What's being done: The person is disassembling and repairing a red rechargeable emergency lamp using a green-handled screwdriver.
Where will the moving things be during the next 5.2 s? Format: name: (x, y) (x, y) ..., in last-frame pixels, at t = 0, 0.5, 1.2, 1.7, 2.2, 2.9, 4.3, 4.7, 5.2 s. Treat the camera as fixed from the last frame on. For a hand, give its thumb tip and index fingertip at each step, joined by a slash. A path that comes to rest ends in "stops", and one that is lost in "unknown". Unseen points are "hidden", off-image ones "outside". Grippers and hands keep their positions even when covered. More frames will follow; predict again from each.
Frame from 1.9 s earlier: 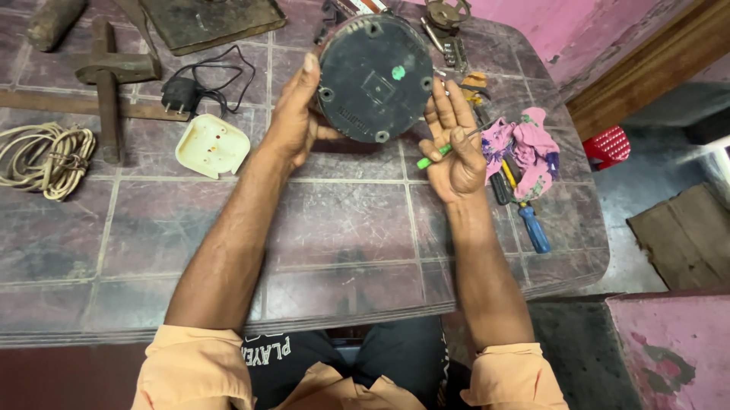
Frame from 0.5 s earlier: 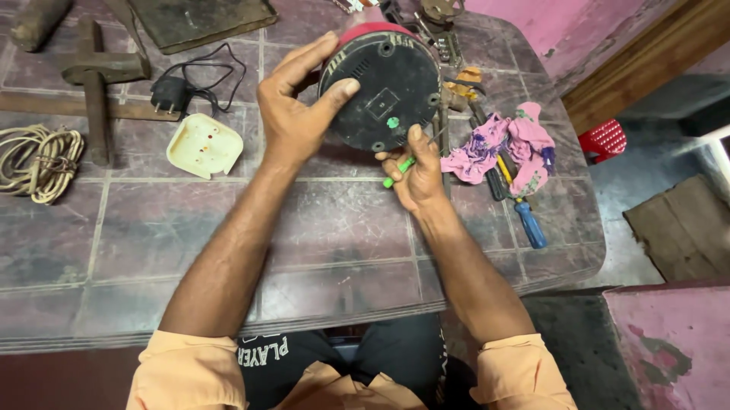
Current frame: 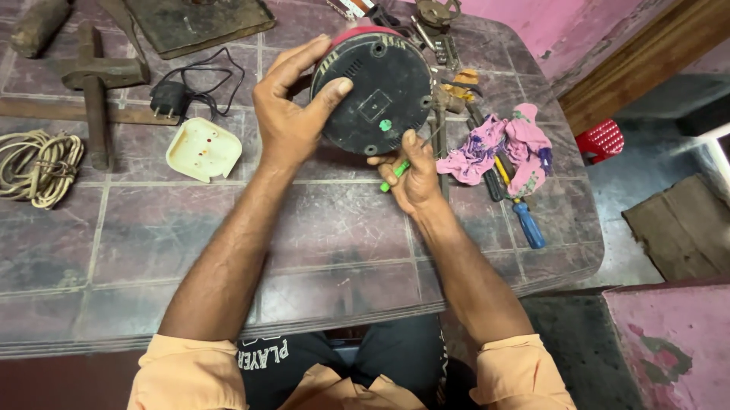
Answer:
red rechargeable emergency lamp: (372, 89) (372, 94) (371, 89) (372, 110) (374, 103) (380, 105) (372, 110) (376, 109) (379, 113)
green-handled screwdriver: (398, 173) (396, 175) (387, 184) (364, 203) (366, 199) (387, 231) (427, 154) (436, 138) hidden
left hand: (348, 85)/(327, 42) (353, 88)/(331, 43) (356, 94)/(326, 27) (356, 99)/(351, 57) (368, 116)/(350, 54) (386, 143)/(381, 77) (394, 152)/(390, 92) (393, 155)/(392, 93) (404, 149)/(387, 94)
right hand: (414, 131)/(386, 130) (427, 131)/(385, 129) (414, 132)/(367, 133) (384, 140)/(331, 151) (407, 134)/(340, 147) (392, 168)/(350, 186) (401, 131)/(407, 131) (403, 127)/(420, 127) (442, 207)/(425, 181)

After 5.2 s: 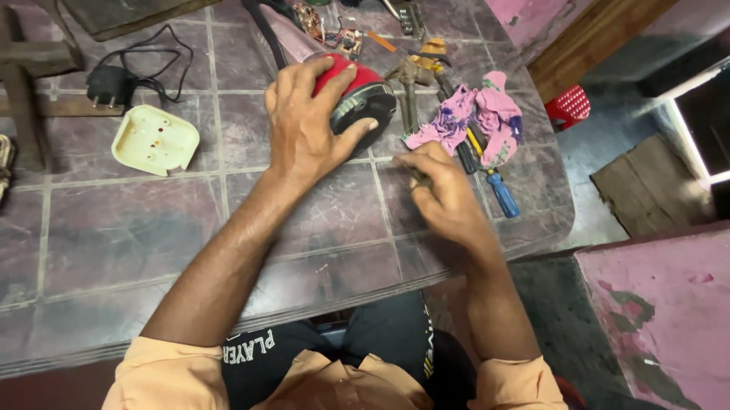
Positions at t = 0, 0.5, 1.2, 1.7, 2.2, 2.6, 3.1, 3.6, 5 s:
green-handled screwdriver: hidden hidden hidden (404, 137) (386, 150) (394, 147) (404, 145) (397, 136) hidden
left hand: (375, 128)/(352, 70) (370, 121)/(351, 72) (367, 124)/(354, 72) (360, 126)/(351, 71) (361, 125)/(352, 70) (361, 124)/(349, 70) (362, 122)/(350, 70) (361, 124)/(351, 72) (365, 119)/(349, 74)
right hand: (417, 185)/(399, 160) (392, 192)/(387, 184) (384, 124)/(383, 117) (373, 122)/(377, 121) (369, 128)/(365, 123) (361, 137)/(357, 131) (376, 122)/(379, 115) (366, 115)/(369, 111) (367, 112)/(360, 75)

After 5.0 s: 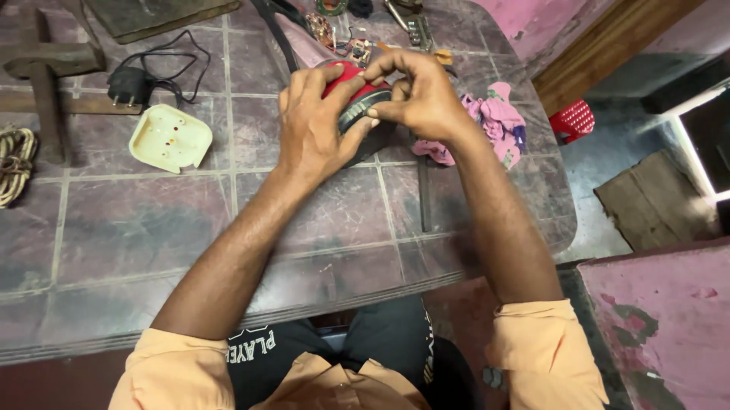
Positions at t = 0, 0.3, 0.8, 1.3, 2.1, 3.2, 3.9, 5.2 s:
green-handled screwdriver: hidden (433, 145) (420, 167) (417, 164) (390, 133) (388, 143) (380, 132) (386, 146)
right hand: (375, 115)/(369, 80) (423, 150)/(406, 119) (413, 160)/(415, 150) (408, 157)/(409, 146) (393, 154)/(383, 125) (382, 136)/(383, 128) (379, 132)/(383, 126) (379, 139)/(383, 131)

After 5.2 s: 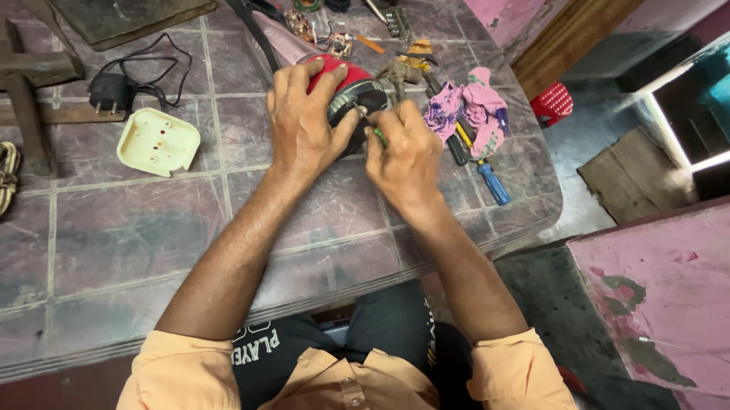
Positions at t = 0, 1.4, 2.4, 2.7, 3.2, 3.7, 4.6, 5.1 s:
red rechargeable emergency lamp: (336, 83) (333, 81) (334, 73) (333, 74) (346, 97) (368, 147) (353, 148) (356, 140)
green-handled screwdriver: (378, 133) (370, 115) (381, 131) (394, 136) (418, 146) (415, 161) (411, 189) (413, 187)
left hand: (356, 114)/(341, 68) (357, 111)/(344, 65) (357, 112)/(346, 63) (357, 120)/(348, 64) (366, 151)/(369, 93) (392, 232)/(398, 135) (397, 203)/(403, 133) (400, 197)/(403, 127)
right hand: (370, 127)/(374, 118) (374, 120)/(368, 107) (369, 132)/(365, 106) (378, 141)/(367, 105) (400, 179)/(383, 138) (428, 235)/(409, 194) (427, 212)/(419, 190) (421, 204)/(415, 185)

